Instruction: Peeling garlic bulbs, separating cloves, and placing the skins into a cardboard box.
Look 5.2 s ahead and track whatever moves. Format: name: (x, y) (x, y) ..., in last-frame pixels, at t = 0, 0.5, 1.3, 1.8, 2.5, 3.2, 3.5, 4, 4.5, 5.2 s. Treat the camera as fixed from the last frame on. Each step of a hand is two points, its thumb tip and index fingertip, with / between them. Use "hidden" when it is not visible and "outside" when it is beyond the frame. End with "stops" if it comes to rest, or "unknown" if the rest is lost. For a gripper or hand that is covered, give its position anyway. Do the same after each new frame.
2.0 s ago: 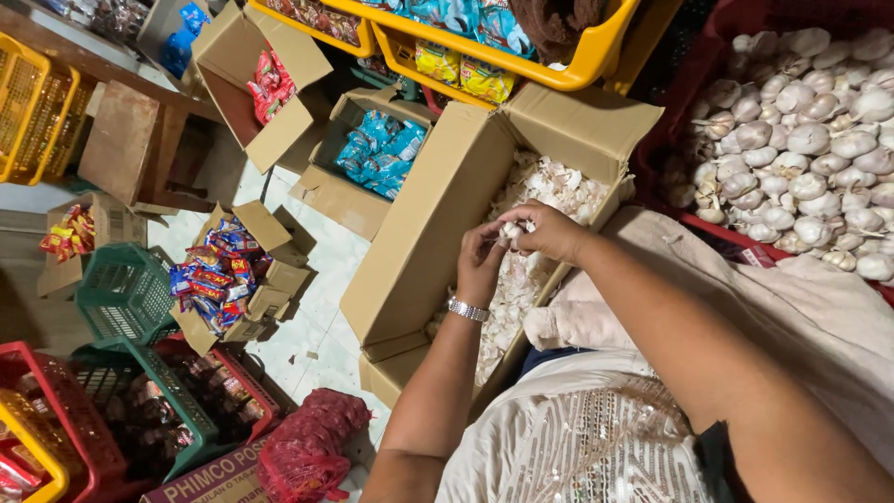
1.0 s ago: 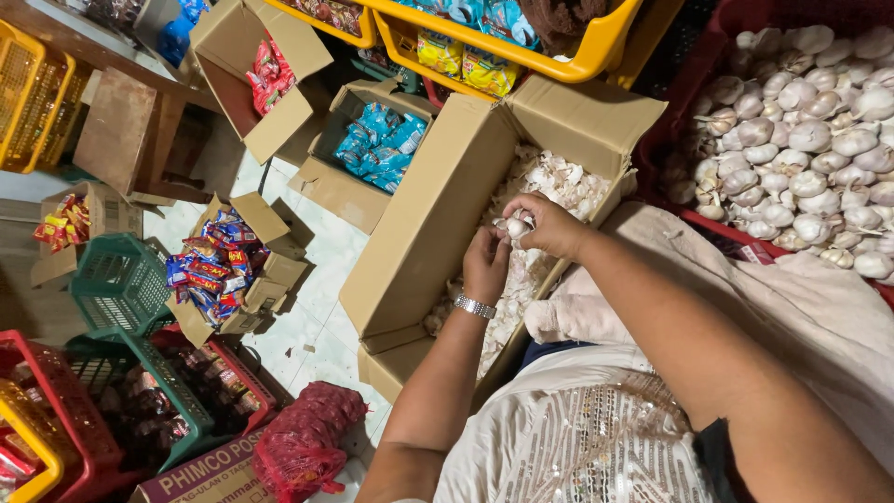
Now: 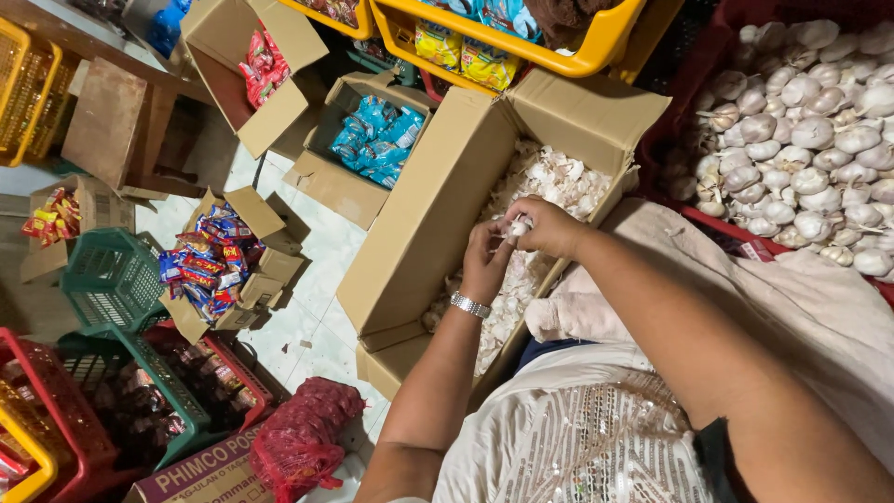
left hand: (512, 239)/(504, 227) (502, 238)/(500, 236) (510, 241)/(505, 240) (498, 240)/(496, 239) (506, 230)/(506, 230) (512, 228)/(505, 215) (514, 226)/(515, 216) (507, 228)/(511, 222) (500, 229)/(506, 233) (516, 217)/(524, 220)
right hand: (513, 246)/(505, 221) (522, 249)/(509, 224) (519, 246)/(513, 225) (522, 242)/(509, 220) (522, 247)/(510, 226) (522, 230)/(511, 203) (516, 238)/(511, 209) (507, 248)/(488, 216) (516, 251)/(495, 231) (516, 263)/(503, 226)

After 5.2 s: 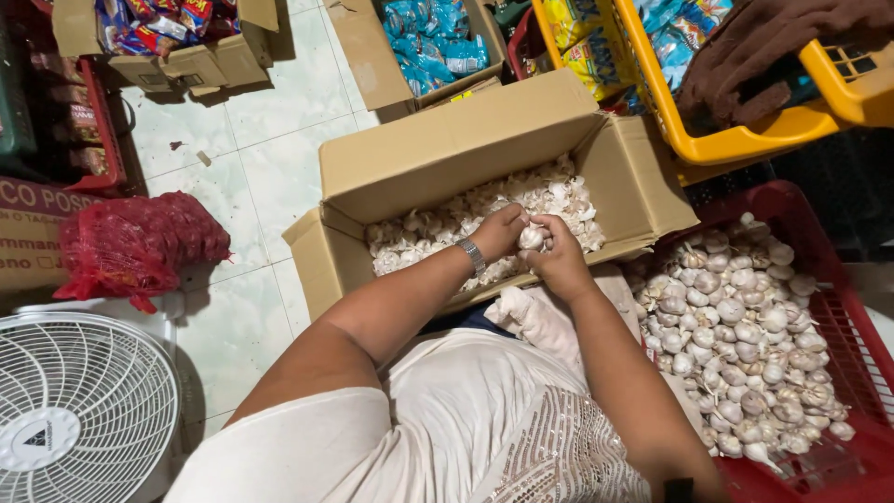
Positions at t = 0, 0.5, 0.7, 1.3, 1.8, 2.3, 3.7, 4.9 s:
white garlic bulb: (532, 239) (555, 222) (560, 217) (533, 235) (531, 233) (524, 250) (540, 239) hidden
left hand: (528, 218)/(529, 225) (498, 240)/(497, 239) (496, 254)/(493, 253) (524, 242)/(526, 227) (533, 247)/(530, 230) (524, 261)/(521, 243) (528, 219)/(531, 224) (511, 205)/(513, 206)
right hand: (520, 258)/(531, 219) (544, 234)/(552, 211) (551, 225)/(552, 203) (521, 250)/(526, 237) (523, 265)/(538, 224) (531, 241)/(524, 235) (556, 229)/(543, 215) (653, 365)/(652, 359)

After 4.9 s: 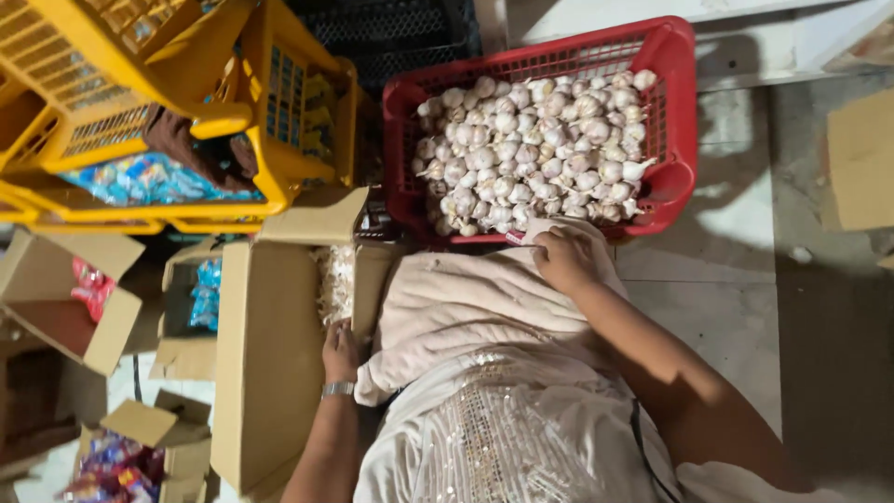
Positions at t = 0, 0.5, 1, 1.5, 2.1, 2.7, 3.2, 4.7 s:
left hand: (342, 324)/(347, 319) (356, 316)/(361, 311) (357, 320)/(364, 316) (357, 382)/(358, 376) (381, 365)/(382, 359) (393, 372)/(382, 355) (383, 367)/(375, 351) (317, 352)/(317, 343)
right hand: (533, 252)/(532, 245) (537, 256)/(540, 248) (546, 239)/(546, 232) (546, 255)/(548, 247) (544, 266)/(546, 255) (563, 243)/(565, 228) unknown

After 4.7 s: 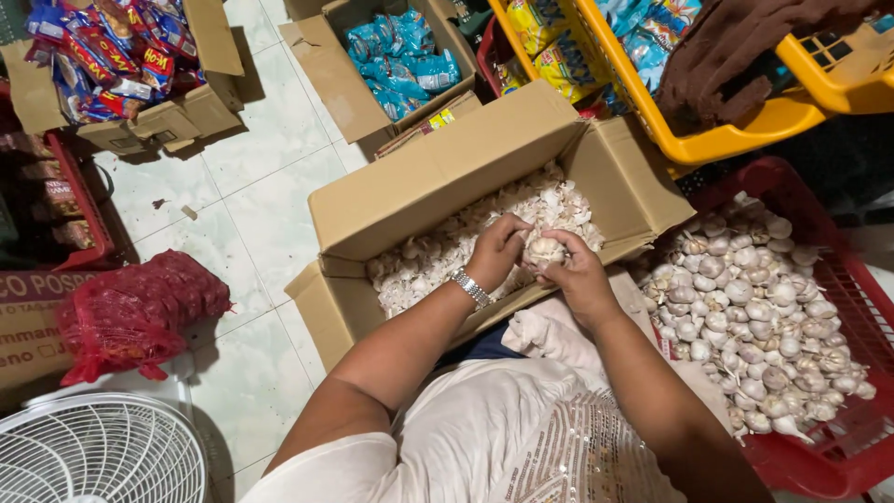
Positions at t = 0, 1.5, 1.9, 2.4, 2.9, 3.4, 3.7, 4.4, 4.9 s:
white garlic bulb: (543, 251) (539, 277) (518, 266) (513, 275) (508, 275) (530, 271) (534, 266) (534, 268) (532, 282)
left hand: (524, 237)/(532, 232) (539, 299)/(549, 255) (522, 282)/(527, 251) (520, 293)/(525, 259) (509, 288)/(521, 255) (526, 280)/(534, 250) (527, 271)/(532, 247) (529, 278)/(530, 244) (524, 295)/(530, 263)
right hand: (541, 271)/(546, 235) (560, 255)/(545, 268) (527, 266)/(524, 260) (525, 286)/(523, 293) (511, 267)/(512, 267) (540, 277)/(531, 253) (540, 267)/(533, 243) (548, 281)/(544, 252) (553, 291)/(555, 294)

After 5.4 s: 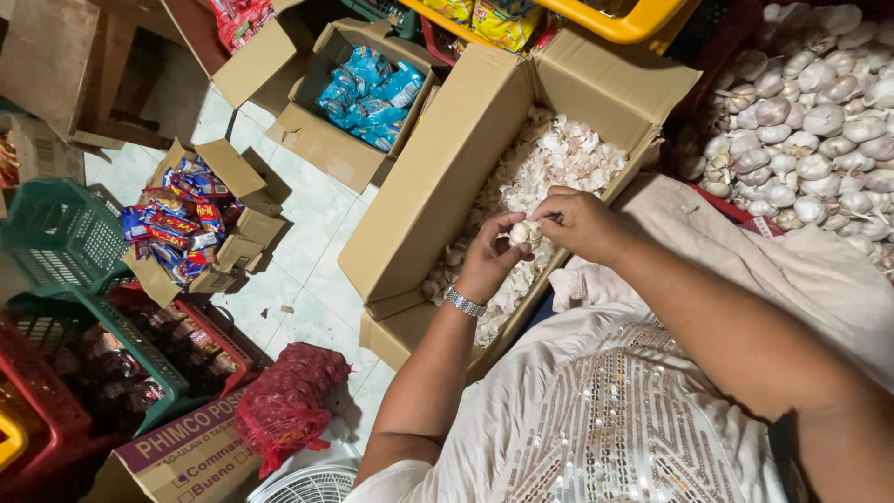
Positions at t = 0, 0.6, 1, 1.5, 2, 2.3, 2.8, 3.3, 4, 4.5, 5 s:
white garlic bulb: (524, 235) (521, 233) (519, 232) (733, 152) hidden hidden hidden hidden hidden hidden hidden
white garlic bulb: hidden hidden hidden hidden hidden hidden hidden hidden (524, 215) (549, 199) (548, 203)
left hand: (526, 247)/(519, 214) (520, 247)/(512, 212) (515, 245)/(509, 214) (498, 235)/(500, 220) (497, 240)/(498, 228) (475, 254)/(472, 245) (479, 288)/(478, 280) (498, 271)/(489, 261) (496, 198)/(510, 195) (510, 234)/(509, 199) (523, 221)/(520, 195)
right hand: (547, 228)/(539, 227) (533, 227)/(527, 227) (521, 228)/(513, 209) (750, 132)/(749, 130) (676, 135)/(679, 117) (576, 221)/(577, 207) (581, 263)/(573, 224) (569, 252)/(570, 211) (525, 238)/(513, 205) (551, 184)/(534, 173) (553, 178)/(539, 187)

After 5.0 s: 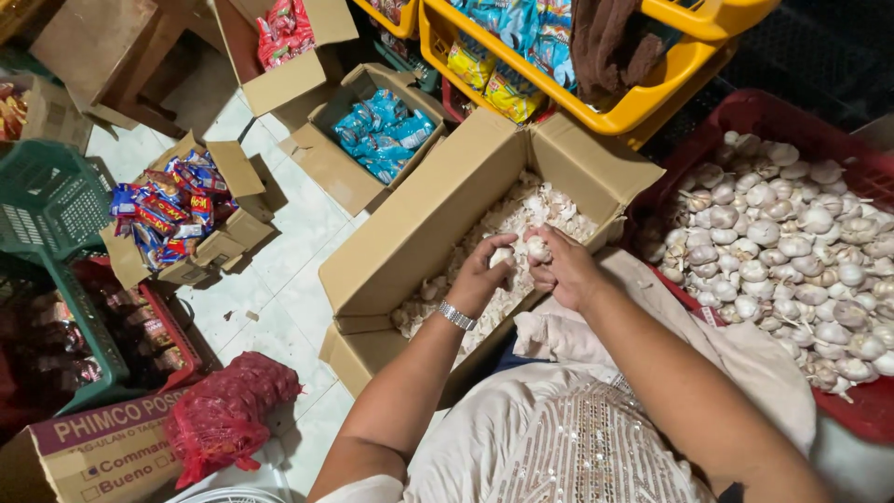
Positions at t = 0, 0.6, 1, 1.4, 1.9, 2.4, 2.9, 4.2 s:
small white garlic bulb: (501, 258) (497, 266) (495, 270) (498, 262) (505, 256) (514, 253) (613, 220) hidden
white garlic bulb: (538, 249) (523, 258) (537, 260) (539, 257) (533, 268) (526, 280) (613, 247) hidden
left hand: (513, 261)/(513, 237) (505, 248)/(506, 250) (501, 265)/(501, 252) (503, 269)/(502, 235) (508, 266)/(502, 224) (516, 264)/(515, 232) (517, 258)/(525, 242) (501, 245)/(506, 239)
right hand: (546, 227)/(532, 233) (517, 260)/(515, 246) (541, 233)/(531, 245) (536, 233)/(528, 245) (515, 266)/(497, 242) (527, 246)/(516, 245) (625, 207)/(618, 225) (710, 315)/(706, 307)

